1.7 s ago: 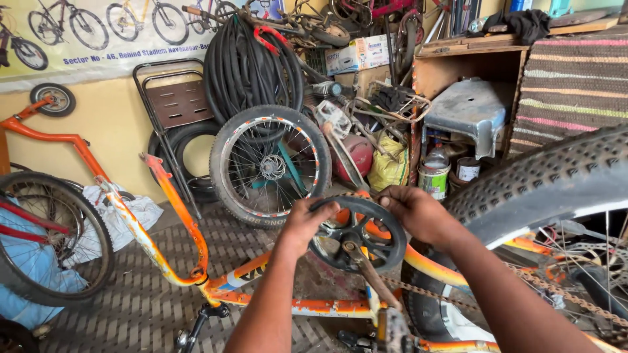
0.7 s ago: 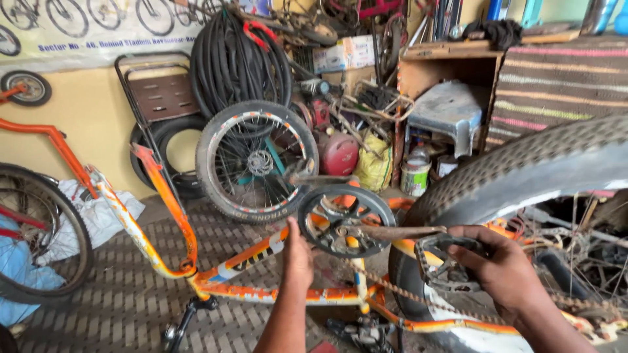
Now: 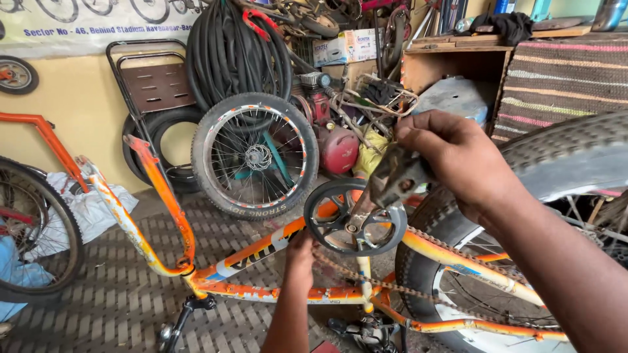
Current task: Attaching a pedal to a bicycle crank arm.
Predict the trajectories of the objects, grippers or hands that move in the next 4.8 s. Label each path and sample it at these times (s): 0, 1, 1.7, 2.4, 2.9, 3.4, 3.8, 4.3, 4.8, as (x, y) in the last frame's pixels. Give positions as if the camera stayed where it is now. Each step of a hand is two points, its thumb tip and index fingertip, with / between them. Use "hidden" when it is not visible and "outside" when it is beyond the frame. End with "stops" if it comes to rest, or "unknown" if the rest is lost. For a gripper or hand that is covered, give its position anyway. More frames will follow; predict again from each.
black chainring with crank arms: (354, 218) (352, 225) (347, 218) (348, 216) (348, 216) (355, 212) (332, 215) (341, 218) (343, 210)
metal pedal with yellow reflector: (400, 175) (383, 160) (383, 160) (383, 160) (383, 160) (316, 141) (256, 262) (423, 290) (418, 297)
rusty bicycle chain: (392, 286) (406, 277) (415, 283) (434, 229) (423, 304) stops
left hand: (311, 228)/(319, 236) (347, 200)/(340, 183) (296, 190)/(312, 196) (299, 196)/(302, 185) (316, 141)/(330, 155) (333, 149)/(323, 111) (250, 276)/(250, 256) (432, 317)/(439, 289) (442, 312)/(415, 285)
right hand: (406, 135)/(398, 133) (396, 228)/(392, 216) (400, 202)/(398, 197) (400, 201)/(391, 192) (400, 219)/(385, 204) (406, 243)/(399, 218) (408, 248)/(399, 223) (473, 202)/(410, 214) (474, 200)/(415, 212)

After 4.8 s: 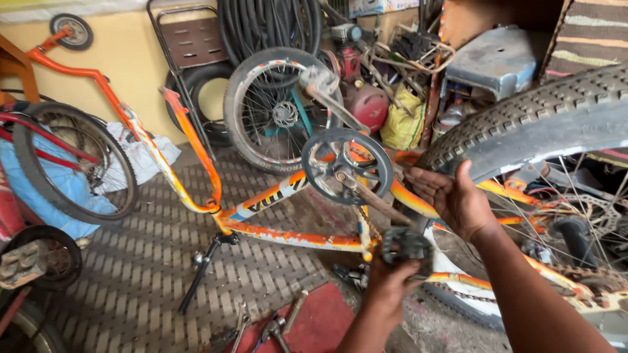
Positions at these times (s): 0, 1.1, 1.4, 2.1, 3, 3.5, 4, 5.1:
black chainring with crank arms: (346, 167) (341, 162) (349, 166) (352, 181) (355, 166) (356, 168) (357, 185) (360, 175)
metal pedal with yellow reflector: (406, 251) (286, 234) (289, 236) (284, 241) (284, 241) (289, 245) (278, 244) (278, 234)
small cleaning brush: hidden outside outside outside outside hidden hidden (324, 225)
left hand: (420, 264)/(402, 239) (290, 244)/(278, 237) (292, 246)/(281, 239) (284, 253)/(272, 246) (280, 253)/(273, 247) (282, 250)/(281, 244) (274, 245)/(267, 239) (269, 239)/(271, 234)
right hand: (469, 158)/(411, 170) outside/(369, 342) outside outside outside unknown

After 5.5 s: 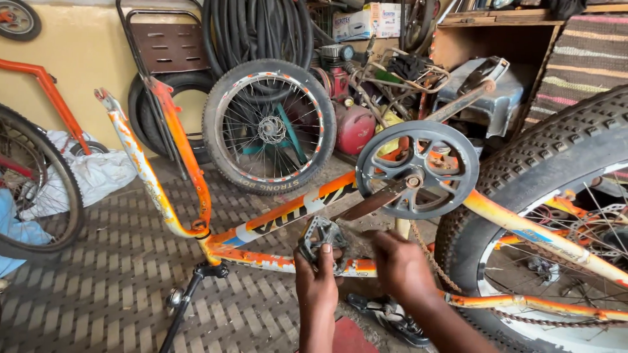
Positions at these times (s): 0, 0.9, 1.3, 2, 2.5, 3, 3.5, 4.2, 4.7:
metal pedal with yellow reflector: (323, 243) (326, 244) (330, 246) (326, 248) (330, 249) (330, 247) (330, 248) (331, 248) (338, 249)
small cleaning brush: (357, 233) (348, 221) (354, 231) (415, 192) (442, 172) (409, 195) (425, 188) (424, 191) (432, 184)
left hand: (328, 246)/(320, 240) (334, 251)/(322, 241) (328, 250)/(318, 243) (328, 251)/(324, 245) (329, 248)/(326, 245) (333, 251)/(325, 246) (333, 252)/(327, 249) (337, 253)/(330, 250) (342, 255)/(335, 250)
right hand: (388, 245)/(382, 241) (371, 233)/(357, 226) (371, 236)/(367, 229) (446, 194)/(445, 187) (460, 170)/(461, 165) (426, 210)/(427, 210) (447, 195)/(448, 192) (419, 212)/(414, 213) (450, 195)/(451, 194)

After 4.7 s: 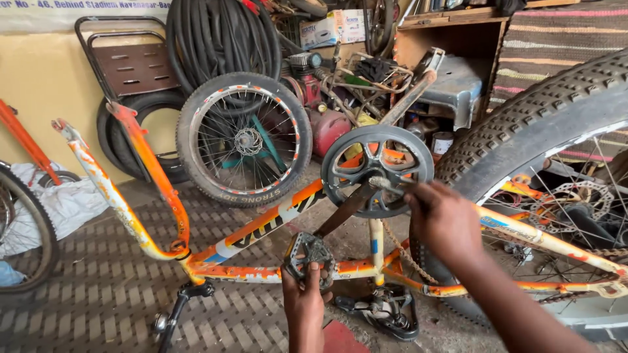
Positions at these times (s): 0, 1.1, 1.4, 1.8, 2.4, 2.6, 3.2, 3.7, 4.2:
small cleaning brush: (390, 187) (320, 269) (312, 267) (310, 252) (320, 270) (324, 276) (329, 265) (331, 296) (326, 268)
left hand: (313, 264)/(307, 260) (301, 266)/(303, 256) (281, 270)/(293, 261) (275, 271)/(299, 262) (277, 269)/(299, 260) (277, 267)/(299, 256) (273, 266)/(292, 250) (268, 267)/(288, 248) (268, 268)/(286, 247)
right hand: (406, 196)/(408, 195) (334, 266)/(334, 266) (326, 279)/(329, 274) (318, 266)/(318, 264) (319, 256)/(320, 255) (322, 279)/(321, 273) (341, 276)/(341, 276) (342, 296)/(347, 289) (341, 290)/(342, 291)

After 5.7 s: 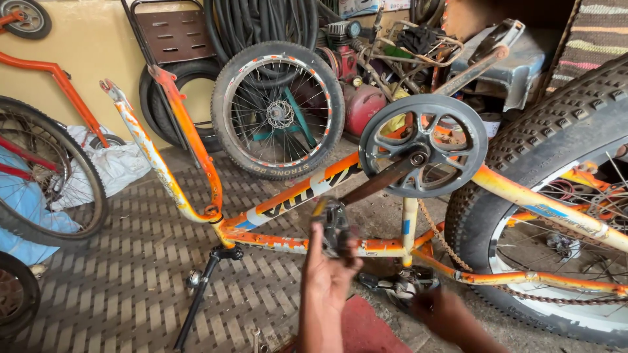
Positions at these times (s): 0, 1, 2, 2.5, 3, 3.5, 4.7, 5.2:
small cleaning brush: hidden hidden (334, 217) (335, 231) (338, 245) (349, 212) (355, 225) (358, 224)
left hand: (319, 229)/(338, 229) (297, 224)/(315, 208) (295, 228)/(306, 208) (295, 228)/(314, 210) stops

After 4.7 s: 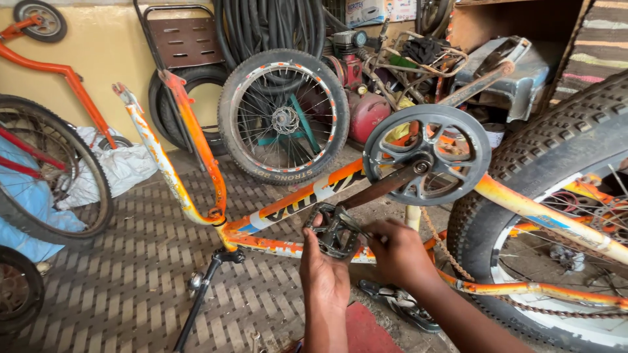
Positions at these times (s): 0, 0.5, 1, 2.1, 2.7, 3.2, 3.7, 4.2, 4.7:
small cleaning brush: (361, 230) (364, 230) (353, 243) hidden hidden (347, 233) (355, 212) (346, 208) (358, 195)
left hand: (303, 231)/(319, 215) (303, 231)/(320, 215) (303, 231)/(318, 215) (306, 234)/(322, 214) (284, 250)/(319, 219) (286, 246)/(322, 216) (315, 233)/(329, 220) (337, 235)/(340, 225) (315, 234)/(328, 224)
right hand: (373, 243)/(367, 232) (380, 239)/(374, 229) (377, 249)/(370, 242) (349, 229)/(324, 221) (353, 253)/(329, 240) (360, 269)/(354, 251) (365, 215)/(352, 206) (358, 217)/(348, 211) (375, 207)/(370, 195)

